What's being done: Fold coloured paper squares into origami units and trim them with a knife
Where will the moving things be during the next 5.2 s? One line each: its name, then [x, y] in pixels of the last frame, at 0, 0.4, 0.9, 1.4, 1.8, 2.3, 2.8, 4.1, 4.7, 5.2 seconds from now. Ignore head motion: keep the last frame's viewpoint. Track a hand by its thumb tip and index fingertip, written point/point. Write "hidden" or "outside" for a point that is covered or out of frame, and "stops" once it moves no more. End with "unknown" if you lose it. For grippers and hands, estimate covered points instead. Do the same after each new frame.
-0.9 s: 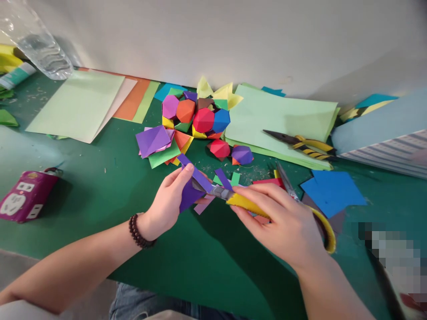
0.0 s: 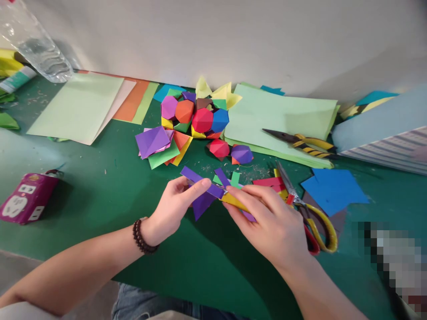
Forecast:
yellow utility knife: [230, 198] [235, 197] [246, 193] [236, 198] [240, 200] [247, 191] [261, 183] [256, 198] [252, 189] [241, 184]
purple paper square: [202, 196] [206, 199] [201, 197] [206, 202] [211, 204] [205, 205] [208, 201] [212, 195] [203, 179] [143, 137]
left hand: [211, 180]/[209, 190] [212, 183]/[212, 191] [212, 182]/[213, 194] [220, 193]/[215, 190] [212, 184]/[216, 194] [211, 183]/[213, 195] [211, 179]/[213, 192] [234, 223]/[223, 184] [212, 175]/[209, 187] [136, 131]/[130, 122]
right hand: [232, 200]/[230, 189] [238, 199]/[234, 187] [248, 197]/[243, 186] [241, 200]/[235, 190] [239, 199]/[236, 189] [248, 195]/[246, 182] [254, 191]/[255, 174] [233, 211]/[238, 210] [234, 193]/[228, 198] [238, 189]/[239, 182]

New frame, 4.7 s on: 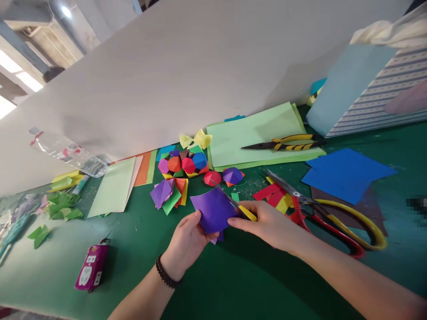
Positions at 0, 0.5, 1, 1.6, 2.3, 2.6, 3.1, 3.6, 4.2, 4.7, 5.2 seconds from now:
purple paper square: [213, 212] [162, 190] [159, 186] [163, 187] stops
blue paper square: [354, 173] [354, 173] [354, 173] [306, 214] [248, 264] [261, 272] [261, 284] [253, 274] stops
left hand: [203, 209]/[212, 218] [153, 191]/[149, 186] [158, 189]/[154, 183] [182, 202]/[185, 197] [208, 220]/[218, 214] [239, 287]/[243, 277] [243, 317]/[250, 307] [249, 308]/[255, 284] [246, 301]/[252, 282] [244, 293]/[250, 281] [241, 295]/[251, 277]
right hand: [228, 217]/[231, 223] [238, 212]/[238, 205] [260, 191]/[258, 184] unknown

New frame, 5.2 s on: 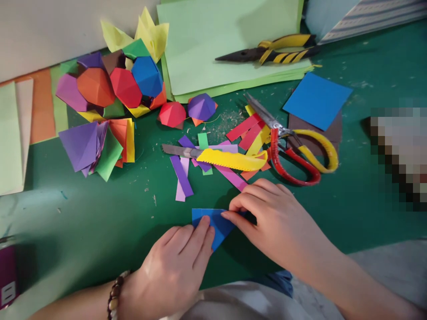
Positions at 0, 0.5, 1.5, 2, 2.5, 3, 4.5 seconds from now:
blue paper square: [214, 225] [214, 226] [217, 223] [217, 222] [218, 225] [219, 226] [212, 188]
left hand: [205, 256]/[214, 232] [202, 248]/[212, 228] [208, 247]/[211, 226] [208, 247]/[209, 229] [210, 249]/[211, 229] [206, 246]/[210, 232] [216, 196]/[210, 197]
right hand: [226, 209]/[238, 217] [227, 209]/[238, 217] [245, 257]/[237, 257] [266, 233]/[260, 236] [247, 217]/[243, 220] [224, 244]/[225, 253] [215, 185]/[209, 151]

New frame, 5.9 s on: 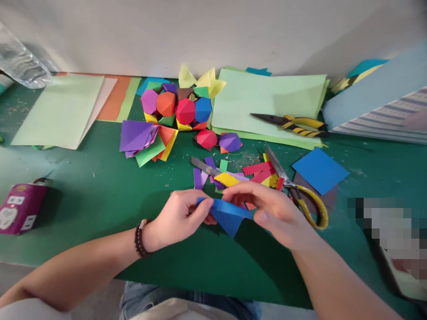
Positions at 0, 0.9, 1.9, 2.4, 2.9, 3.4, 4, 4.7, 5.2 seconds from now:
yellow utility knife: [224, 178] [224, 178] [224, 178] [224, 178] [224, 178] [224, 178] [228, 174] [223, 186] [226, 187]
blue paper square: [228, 216] [233, 234] [224, 225] [217, 231] [212, 233] [211, 209] [180, 175] [181, 179] [180, 180]
left hand: [218, 201]/[215, 217] [224, 207]/[219, 216] [215, 194]/[213, 208] [216, 206]/[211, 214] [223, 216]/[212, 214] [214, 194]/[211, 200] [185, 167]/[180, 168] [190, 167]/[181, 168] [190, 165]/[176, 172]
right hand: [236, 213]/[221, 197] [224, 212]/[232, 219] [225, 208]/[229, 217] [217, 214]/[224, 226] [214, 212]/[220, 227] [220, 201]/[217, 210] [233, 180]/[234, 172] [233, 194]/[229, 180] [236, 192]/[231, 180]

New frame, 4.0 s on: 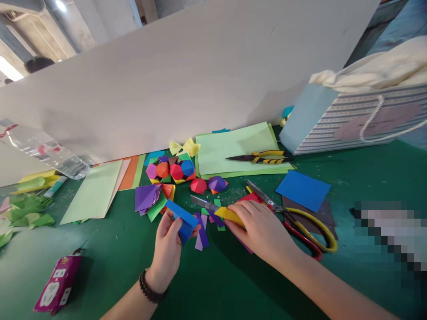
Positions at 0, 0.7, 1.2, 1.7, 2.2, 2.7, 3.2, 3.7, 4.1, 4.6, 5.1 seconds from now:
yellow utility knife: [225, 213] [220, 225] [222, 225] [226, 222] [219, 225] [223, 224] [221, 226] [224, 224] [226, 221] [223, 225] [224, 224]
blue paper square: [183, 222] [184, 225] [183, 226] [180, 226] [185, 228] [184, 228] [195, 234] [198, 236] [193, 235] [200, 239] [194, 242]
left hand: [184, 215]/[183, 216] [187, 215]/[184, 216] [186, 213]/[181, 220] [182, 212]/[178, 219] [189, 216]/[185, 222] [186, 216]/[185, 218] [189, 216]/[191, 226] [192, 217]/[190, 234] [185, 216]/[184, 230] [195, 220]/[195, 230] [192, 221]/[190, 229]
right hand: [229, 218]/[229, 211] [227, 231]/[222, 219] [228, 228]/[224, 218] [233, 226]/[229, 215] [226, 230]/[221, 219] [228, 228]/[225, 217] [226, 230]/[223, 220] [232, 227]/[227, 216] [234, 224]/[229, 214] [230, 228]/[225, 218] [230, 228]/[227, 217]

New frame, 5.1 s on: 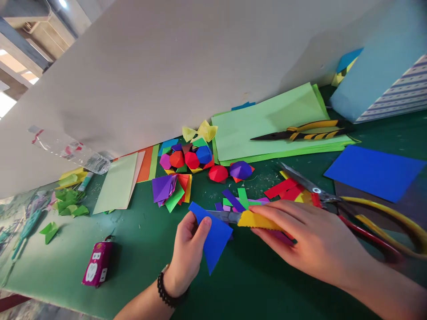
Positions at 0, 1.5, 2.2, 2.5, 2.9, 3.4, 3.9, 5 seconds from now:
yellow utility knife: [250, 220] [254, 217] [258, 202] [254, 214] stops
blue paper square: [214, 238] [219, 240] [223, 242] [228, 245] [228, 245] [234, 225] [231, 223] [167, 188]
left hand: [211, 216]/[210, 222] [208, 217]/[202, 241] [215, 220]/[211, 239] [229, 224]/[216, 237] [226, 222]/[213, 237] [246, 246]/[226, 209] [213, 212]/[230, 214] [159, 189]/[152, 184]
right hand: [259, 223]/[254, 210] [263, 221]/[257, 209] [267, 207]/[263, 194] [249, 229]/[246, 221] [254, 218]/[272, 229] [245, 226]/[261, 243] [246, 230]/[267, 242] [249, 238]/[248, 244]

